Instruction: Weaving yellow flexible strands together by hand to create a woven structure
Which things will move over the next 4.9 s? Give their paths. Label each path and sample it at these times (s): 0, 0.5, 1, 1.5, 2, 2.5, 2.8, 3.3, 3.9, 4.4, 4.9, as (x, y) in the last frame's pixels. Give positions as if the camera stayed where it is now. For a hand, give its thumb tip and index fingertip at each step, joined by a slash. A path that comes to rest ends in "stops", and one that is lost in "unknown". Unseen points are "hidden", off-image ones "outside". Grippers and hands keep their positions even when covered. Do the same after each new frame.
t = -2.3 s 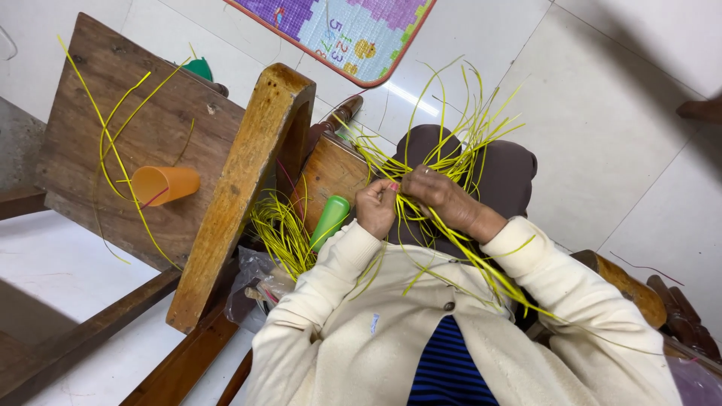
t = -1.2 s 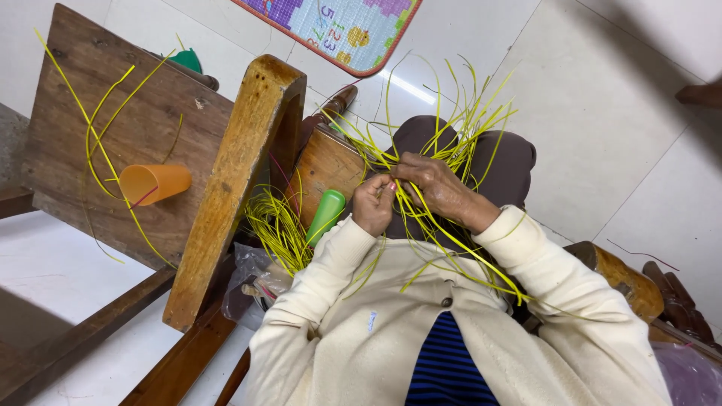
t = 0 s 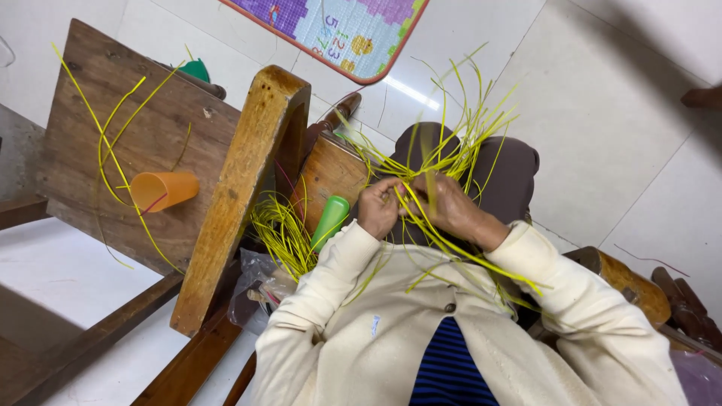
yellow strand weaving: (413, 184) (412, 191) (411, 192) (415, 192) (420, 191) (420, 190) (415, 189) (418, 184) (443, 173) (450, 178) (451, 174)
left hand: (404, 186)/(409, 188) (397, 182)/(409, 177) (392, 166)/(372, 162) (411, 185)/(410, 183) (408, 188)/(411, 180) (412, 179)/(406, 187) (405, 193)/(401, 193) (403, 173)/(408, 175) (434, 154)/(429, 167) (428, 159)/(418, 169) (423, 161)/(414, 164)
right hand: (407, 201)/(413, 199) (399, 214)/(411, 209) (401, 220)/(410, 209) (413, 202)/(412, 194) (411, 188)/(409, 182) (397, 221)/(387, 220) (403, 218)/(404, 209) (397, 218)/(401, 204) (391, 209)/(394, 194) (373, 229)/(357, 235) (387, 181)/(402, 184)

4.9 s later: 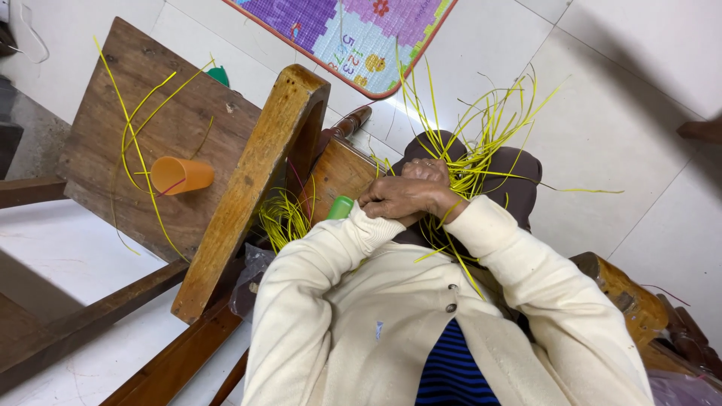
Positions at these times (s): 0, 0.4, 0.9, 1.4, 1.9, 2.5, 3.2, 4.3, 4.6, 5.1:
yellow strand weaving: (455, 177) (457, 180) (457, 181) (456, 183) (455, 183) (455, 182) (454, 182) (424, 185) (421, 185) (421, 190)
left hand: (429, 164)/(420, 166) (446, 162)/(440, 159) (441, 177)/(434, 170) (438, 175)/(434, 171) (437, 178)/(432, 173) (435, 177)/(431, 171) (435, 177)/(432, 172) (413, 187)/(419, 185) (409, 184)/(417, 191) (410, 185)/(416, 183)
right hand: (393, 182)/(407, 185) (370, 225)/(365, 215) (376, 244)/(360, 218) (375, 247)/(362, 218) (378, 251)/(360, 219) (378, 249)/(363, 217) (377, 248)/(363, 217) (429, 187)/(423, 174) (415, 184)/(413, 176) (417, 204)/(415, 197)

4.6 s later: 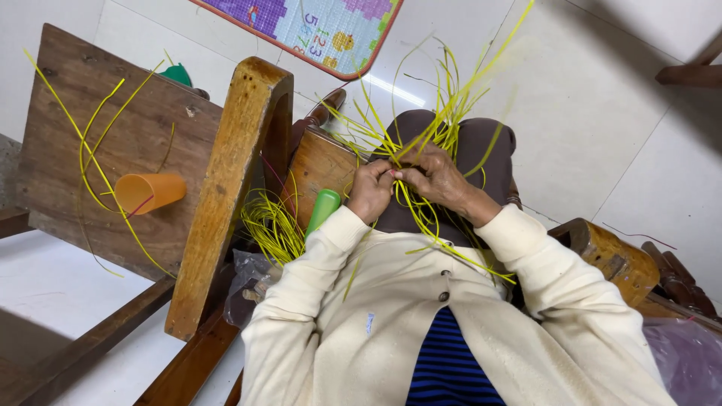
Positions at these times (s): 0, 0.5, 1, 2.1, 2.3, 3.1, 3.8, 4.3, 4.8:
left hand: (391, 169)/(399, 175) (391, 170)/(398, 167) (393, 170)/(397, 165) (395, 170)/(399, 169) (399, 166)/(403, 167) (401, 160)/(405, 159) (416, 178)/(404, 179) (395, 168)/(398, 174) (401, 166)/(406, 168)
right hand: (395, 170)/(392, 162) (400, 191)/(397, 184) (400, 159)/(400, 155) (398, 182)/(393, 181) (415, 187)/(408, 184) (422, 178)/(421, 180) (398, 174)/(389, 181) (398, 217)/(397, 209) (414, 175)/(420, 175)

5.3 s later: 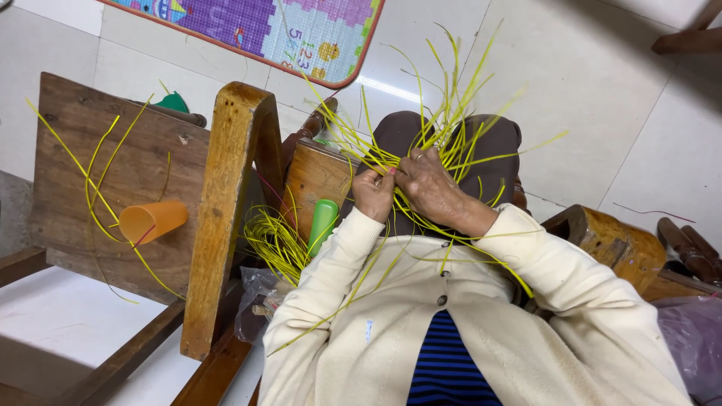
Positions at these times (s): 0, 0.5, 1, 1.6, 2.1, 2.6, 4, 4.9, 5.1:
left hand: (394, 169)/(398, 168) (381, 168)/(386, 169) (380, 173)/(386, 176) (373, 182)/(379, 178) (371, 189)/(374, 189) (307, 226)/(308, 219) (380, 179)/(376, 169) (334, 218)/(334, 216) (306, 230)/(306, 231)
right hand: (400, 179)/(399, 180) (478, 249)/(478, 259) (392, 194)/(402, 168) (383, 190)/(381, 173) (383, 178)/(379, 178) (383, 178)/(379, 176) (383, 179)/(380, 176) (380, 193)/(377, 184) (379, 192)/(377, 184)

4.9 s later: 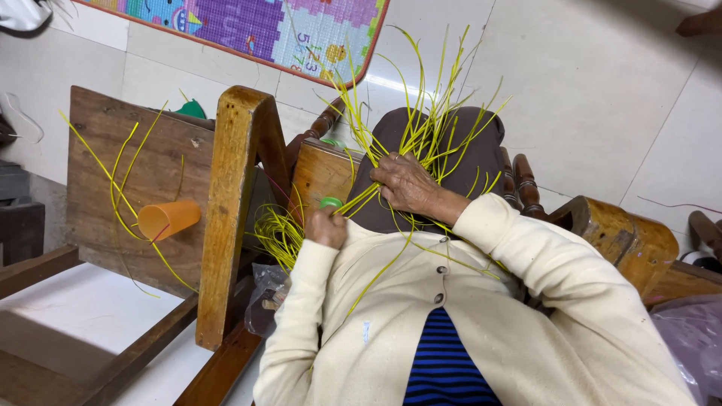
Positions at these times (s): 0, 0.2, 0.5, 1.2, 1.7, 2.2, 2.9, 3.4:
left hand: (338, 216)/(339, 214) (312, 228)/(312, 229) (326, 208)/(313, 173) (381, 168)/(383, 175) (388, 178)/(379, 181) (385, 182)/(381, 188) (384, 181)/(382, 184) (386, 186)/(377, 195)
right hand: (380, 189)/(376, 181) (379, 188)/(376, 180) (388, 182)/(394, 179) (398, 198)/(401, 192) (402, 207)/(402, 202) (402, 208)/(400, 201) stops

